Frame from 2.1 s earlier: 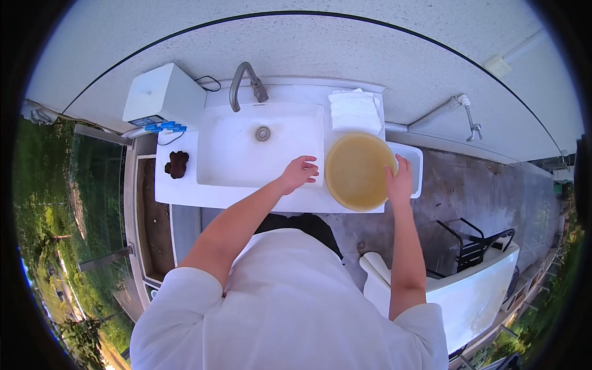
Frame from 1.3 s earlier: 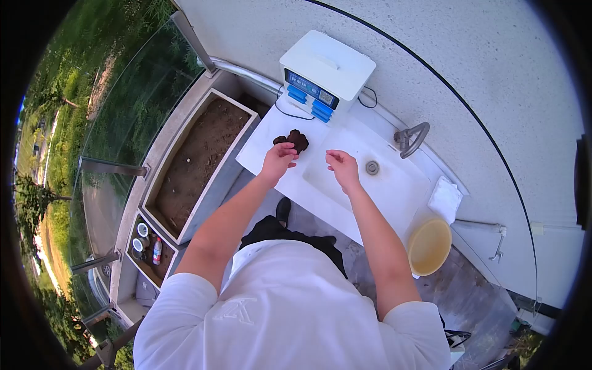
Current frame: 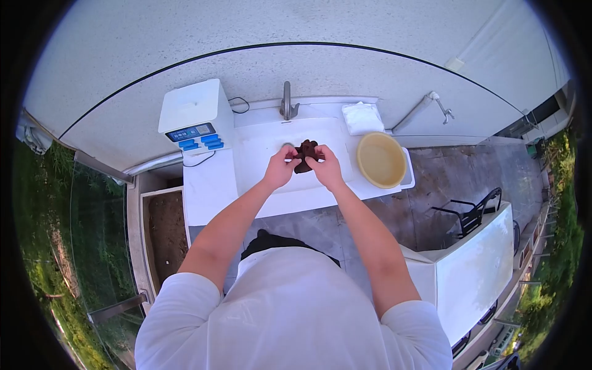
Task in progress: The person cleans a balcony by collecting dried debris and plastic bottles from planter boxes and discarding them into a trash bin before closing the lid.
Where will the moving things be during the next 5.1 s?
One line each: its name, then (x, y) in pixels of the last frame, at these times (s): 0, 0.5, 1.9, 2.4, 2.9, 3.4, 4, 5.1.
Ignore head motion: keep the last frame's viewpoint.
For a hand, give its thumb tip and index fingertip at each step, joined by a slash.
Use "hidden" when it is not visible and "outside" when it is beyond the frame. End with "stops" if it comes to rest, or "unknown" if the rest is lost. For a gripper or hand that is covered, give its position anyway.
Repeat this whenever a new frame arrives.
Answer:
dark brown cloth: (305, 155) (416, 176) (422, 193) (417, 184) (413, 185) (421, 176) (415, 171) (430, 175)
left hand: (298, 161)/(295, 155) (400, 161)/(400, 156) (402, 157)/(407, 135) (398, 142)/(402, 137) (396, 153)/(401, 140) (401, 148)/(399, 139) (392, 139)/(388, 136) (436, 171)/(436, 162)
right hand: (308, 158)/(313, 152) (431, 189)/(432, 189) (453, 199)/(454, 189) (456, 198)/(462, 190) (455, 196)/(457, 192) (452, 193)/(463, 181) (451, 185)/(449, 183) (446, 180)/(444, 175)

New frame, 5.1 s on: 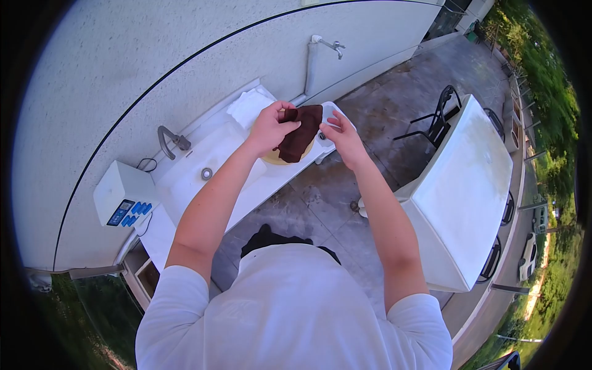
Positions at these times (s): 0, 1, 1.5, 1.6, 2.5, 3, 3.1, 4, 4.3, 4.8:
dark brown cloth: (300, 130) (305, 127) (305, 131) (305, 131) (305, 132) (306, 127) (310, 118) (333, 155) (333, 155) hidden
left hand: (298, 123)/(295, 113) (294, 124)/(290, 121) (294, 136)/(290, 125) (295, 137)/(292, 128) (296, 151)/(293, 142) (300, 140)/(298, 128) (312, 130)/(310, 119) (432, 271)/(442, 262) (418, 341)/(429, 336) outside
right hand: (325, 123)/(328, 116) (318, 124)/(320, 124) (318, 130)/(319, 128) (318, 131)/(318, 129) (317, 133)/(316, 132) (322, 127)/(323, 126) (331, 127)/(333, 126) (440, 290)/(441, 288) (416, 356)/(416, 355) outside

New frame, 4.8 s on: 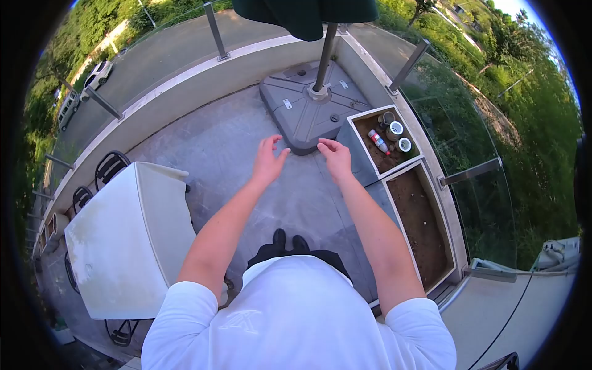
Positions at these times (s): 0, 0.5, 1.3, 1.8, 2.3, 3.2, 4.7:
clear plastic bottle with red cap: (378, 142) (378, 142) (378, 142) (378, 142) (378, 142) (380, 141) (386, 109)
left hand: (287, 151)/(279, 138) (351, 142)/(349, 130) (393, 107)/(390, 104) (392, 101)/(389, 101) (388, 107)/(386, 107) (373, 134)/(370, 129) (361, 96)/(360, 93)
right hand: (320, 145)/(320, 141) (384, 157)/(384, 156) (423, 124)/(421, 124) (418, 122)/(417, 123) (410, 127)/(410, 127) (385, 151)/(389, 150) (391, 118)/(395, 118)

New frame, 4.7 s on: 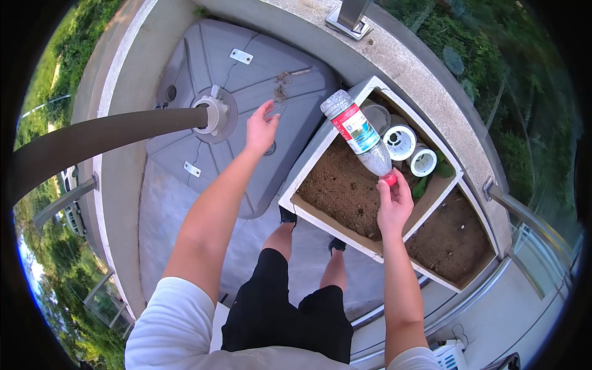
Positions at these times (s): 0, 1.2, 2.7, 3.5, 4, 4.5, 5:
clear plastic bottle with red cap: (358, 134) (336, 111) (345, 111) (353, 106) (490, 237) (470, 363) outside
bunch of dried twigs and leaves: (282, 84) (282, 81) (285, 78) (287, 74) (407, 164) (479, 329) outside
left hand: (278, 115)/(272, 102) (277, 98)/(278, 87) (288, 83)/(282, 78) (293, 63)/(289, 67) (436, 151)/(427, 152) (494, 337)/(489, 338) outside
right hand: (382, 182)/(392, 171) (355, 154)/(367, 144) (364, 155)/(378, 145) (374, 160)/(389, 149) (467, 302)/(480, 287) outside outside

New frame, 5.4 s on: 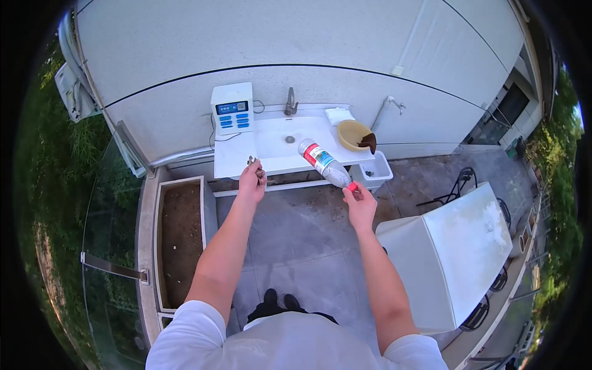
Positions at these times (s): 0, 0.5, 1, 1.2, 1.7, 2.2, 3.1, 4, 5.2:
clear plastic bottle with red cap: (325, 163) (423, 206) (442, 206) (449, 191) (456, 165) (457, 145) (476, 143) (487, 137) (503, 139)
bunch of dried twigs and leaves: (257, 169) (371, 182) (408, 191) (415, 179) (428, 153) (435, 135) (460, 134) (475, 130) (494, 134)
left hand: (257, 160)/(258, 166) (376, 171)/(373, 176) (413, 183)/(411, 186) (420, 171)/(418, 174) (431, 148)/(429, 150) (437, 132)/(436, 133) (462, 132)/(461, 132) (477, 129)/(476, 129) (495, 134)/(494, 134)
right hand: (345, 191)/(353, 184) (426, 235)/(433, 234) (441, 228)/(444, 229) (450, 211)/(452, 213) (457, 179)/(459, 182) (458, 155)/(460, 158) (477, 149)/(479, 151) (487, 141)/(488, 144) (504, 142)/(504, 143)

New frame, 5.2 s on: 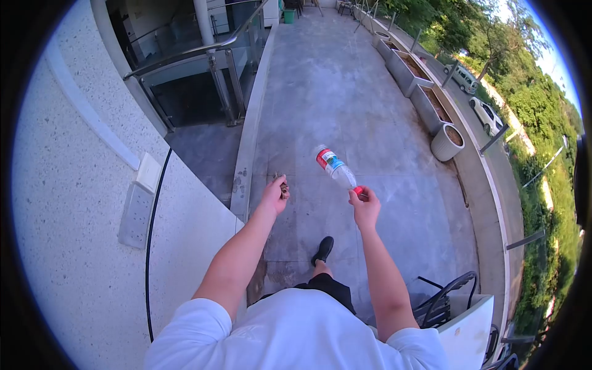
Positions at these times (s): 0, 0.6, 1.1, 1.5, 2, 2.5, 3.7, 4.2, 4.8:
clear plastic bottle with red cap: (336, 167) (339, 85) (327, 51) (327, 39) (323, 26) (312, 17) (313, 5) (314, 1) outside
bunch of dried twigs and leaves: (283, 187) (307, 101) (300, 61) (305, 48) (307, 33) (299, 21) (304, 10) (305, 5) (308, 1)
left hand: (283, 175)/(283, 180) (306, 94)/(306, 97) (300, 57)/(300, 59) (305, 45)/(305, 46) (307, 30)/(307, 32) (299, 20)/(298, 20) (304, 9)/(304, 9) (305, 4)/(305, 5) (308, 0)/(308, 1)
right hand: (352, 192)/(357, 190) (352, 96)/(355, 96) (336, 57)/(338, 58) (334, 44)/(336, 45) (330, 28)/(331, 29) (318, 19)/(320, 19) (318, 6)/(319, 7) (317, 3)/(318, 3) outside

